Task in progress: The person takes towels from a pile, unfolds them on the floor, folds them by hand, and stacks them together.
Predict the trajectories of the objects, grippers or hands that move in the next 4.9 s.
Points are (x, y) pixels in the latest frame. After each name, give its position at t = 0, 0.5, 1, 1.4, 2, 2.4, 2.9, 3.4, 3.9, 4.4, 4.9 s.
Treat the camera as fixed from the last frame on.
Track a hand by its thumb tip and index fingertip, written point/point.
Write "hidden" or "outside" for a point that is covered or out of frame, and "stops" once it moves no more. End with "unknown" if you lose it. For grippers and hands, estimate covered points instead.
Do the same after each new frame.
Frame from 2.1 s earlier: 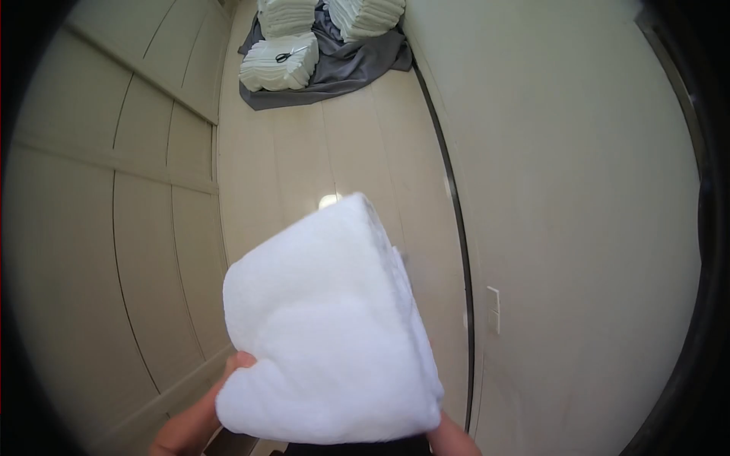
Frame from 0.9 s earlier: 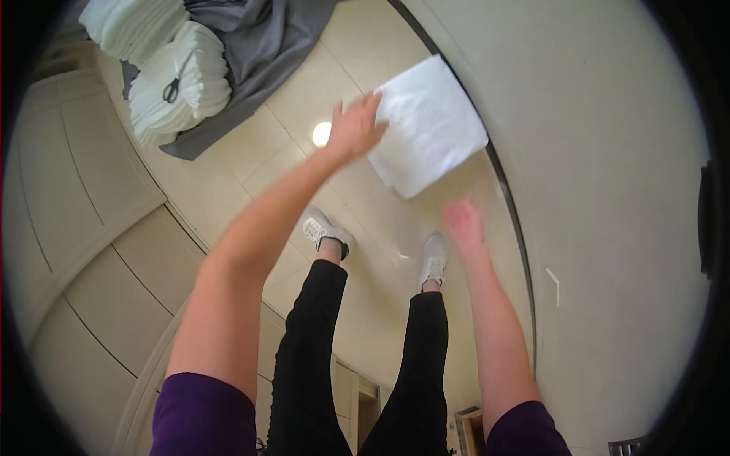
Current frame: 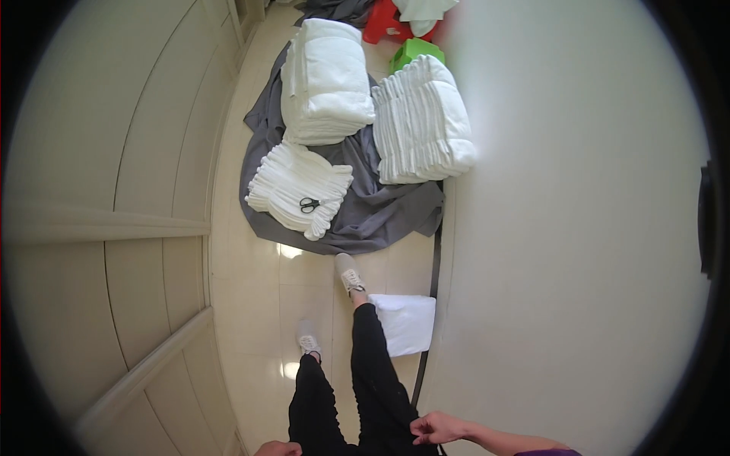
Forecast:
plain white folded towel: (401, 323) (401, 323) (401, 323) (396, 324) (377, 339) stops
white LAVANDE towel: (333, 63) (333, 63) (333, 63) (333, 63) (333, 63) (333, 63) (333, 63) (333, 63) (338, 61) (339, 50) (265, 199)
left hand: outside (361, 419)/(357, 422) (317, 358)/(315, 357) (299, 335)/(296, 332) (333, 353)/(330, 346) (331, 358)/(329, 352) (321, 340)/(319, 333) (312, 336)/(311, 332) (302, 354)/(301, 350) (295, 386)/(294, 384) (276, 374)/(275, 366)
right hand: (411, 438)/(426, 431) (474, 379)/(469, 379) (438, 295)/(441, 290) (400, 278)/(400, 273) (352, 275)/(352, 272) (348, 293)/(345, 295) (314, 228)/(306, 223) (332, 212)/(321, 210) (342, 112)/(339, 88) (358, 82)/(361, 68) (320, 242)/(301, 234)

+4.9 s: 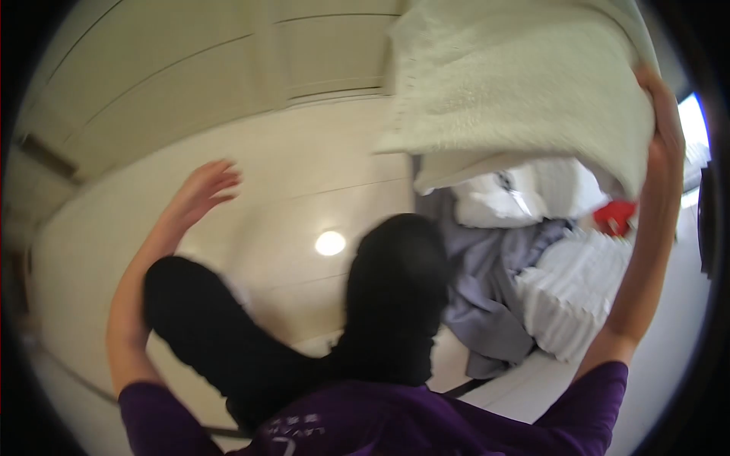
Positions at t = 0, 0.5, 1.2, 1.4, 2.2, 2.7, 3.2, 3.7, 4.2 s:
white LAVANDE towel: (519, 91) (287, 228) (275, 235) (274, 232) (316, 233) (298, 244) (242, 247) (250, 255) (257, 263)
left hand: (223, 163)/(232, 169) (215, 240)/(217, 236) (211, 243)/(205, 240) (222, 250)/(211, 249) (313, 248)/(317, 231) (231, 254)/(223, 247) (136, 249)/(134, 230) (162, 268)/(164, 262) (116, 334)/(117, 329)
right hand: (627, 76)/(605, 66) (377, 225)/(373, 217) (435, 290)/(437, 289) (397, 281)/(396, 288) (414, 201)/(413, 188) (434, 223)/(431, 213) (387, 197)/(375, 185) (487, 210)/(482, 203) (508, 274)/(505, 272)

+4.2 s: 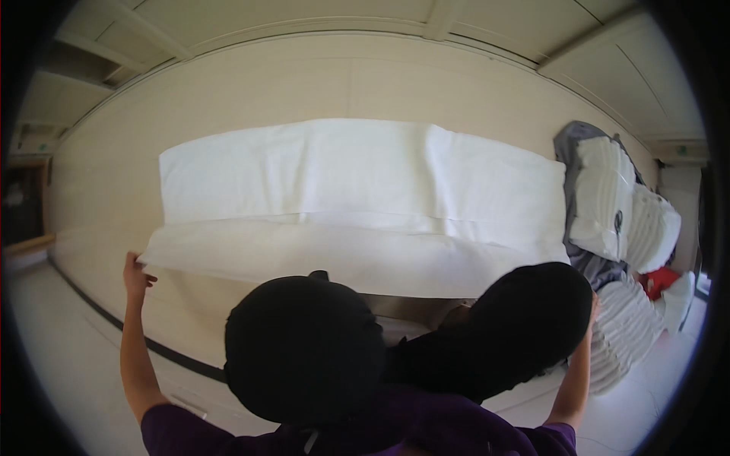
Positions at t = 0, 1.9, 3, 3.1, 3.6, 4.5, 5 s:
white LAVANDE towel: (365, 205) (341, 158) (368, 152) (366, 154) (372, 144) (398, 152) (392, 188)
left hand: (142, 264)/(143, 257) (95, 201)/(97, 195) (250, 144)/(251, 137) (247, 144)/(247, 138) (230, 130)/(234, 120) (220, 94)/(223, 86) (210, 209)/(218, 204)
right hand: (583, 291)/(581, 287) (576, 214)/(579, 213) (538, 182)/(539, 176) (544, 180)/(545, 175) (542, 163)/(544, 157) (563, 147)/(559, 138) (548, 239)/(547, 229)

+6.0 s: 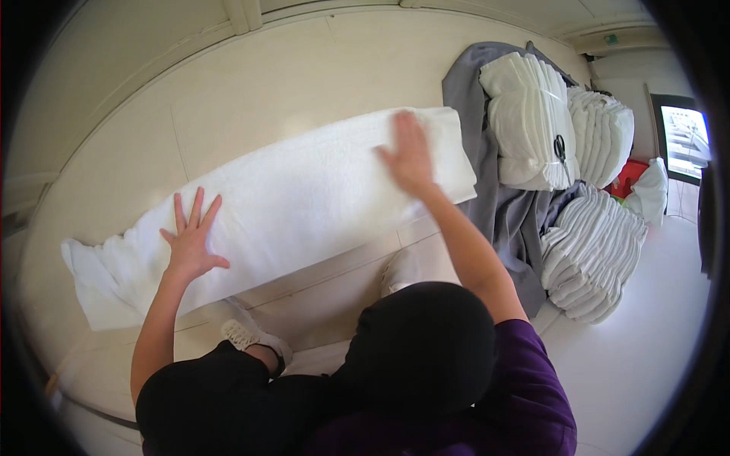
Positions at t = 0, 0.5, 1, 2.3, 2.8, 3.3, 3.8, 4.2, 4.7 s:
white LAVANDE towel: (297, 205) (299, 200) (276, 209) (213, 234) (213, 237) (196, 242) (233, 204) (202, 222) (198, 225)
left hand: (226, 271)/(220, 200) (221, 270)/(217, 199) (224, 264)/(220, 197) (252, 213)/(248, 195) (247, 168)/(229, 157) (234, 170)/(218, 164) (149, 281)/(142, 273) (184, 267)/(174, 258) (193, 248)/(188, 232)
right hand: (378, 154)/(390, 123) (411, 124)/(415, 99) (448, 202)/(460, 179) (315, 175)/(311, 135) (322, 267)/(292, 261) (354, 189)/(360, 159) (431, 89)/(435, 90) (203, 214)/(184, 203) (144, 230)/(135, 224)

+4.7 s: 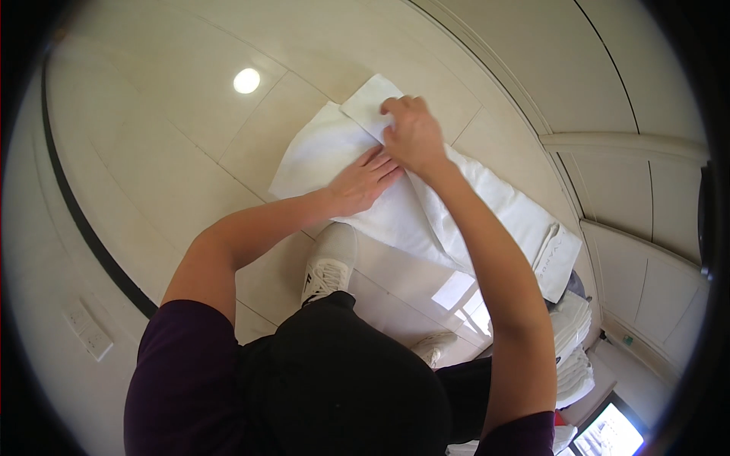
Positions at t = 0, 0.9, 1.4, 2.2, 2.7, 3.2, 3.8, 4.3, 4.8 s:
white LAVANDE towel: (428, 194) (413, 197) (440, 188) (444, 199) (436, 197) (448, 207) (497, 228) (493, 227) (490, 230)
left hand: (383, 185)/(396, 174) (351, 141)/(357, 111) (308, 141)/(313, 144) (411, 178)/(428, 154) (300, 111)/(270, 94) (291, 143)/(287, 126) (456, 195)/(454, 170) (440, 190)/(453, 156) (394, 179)/(377, 154)
right hand: (390, 130)/(390, 115) (394, 134)/(377, 121) (343, 179)/(335, 161) (475, 194)/(486, 178) (477, 187)/(501, 171) (340, 210)/(339, 183) (450, 225)/(446, 212) (452, 231)/(472, 212) (433, 195)/(466, 168)

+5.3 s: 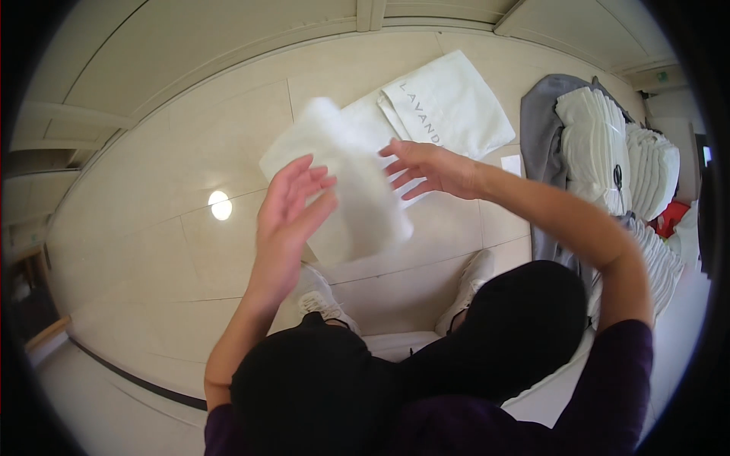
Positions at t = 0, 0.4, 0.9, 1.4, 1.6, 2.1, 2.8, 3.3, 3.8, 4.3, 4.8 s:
white LAVANDE towel: (382, 154) (384, 157) (401, 156) (399, 152) (406, 149) (408, 147) (419, 148) (403, 144) (390, 158) (426, 161) (417, 179)
left hand: (309, 194)/(301, 167) (289, 165)/(278, 155) (344, 160)/(340, 132) (438, 74)/(423, 61) (432, 74)/(417, 61) (431, 77)/(420, 73) (449, 65)/(444, 47) (410, 71)/(402, 52) (308, 225)/(304, 228) (394, 170)/(394, 153) (371, 201)/(356, 186)
right hand: (389, 157)/(381, 165) (388, 186)/(398, 157) (464, 167)/(466, 148) (480, 139)/(483, 150) (477, 145)/(487, 154) (480, 135)/(487, 142) (500, 132)/(511, 132) (452, 137)/(468, 105) (436, 168)/(437, 140) (450, 185)/(432, 176) (456, 224)/(443, 209)

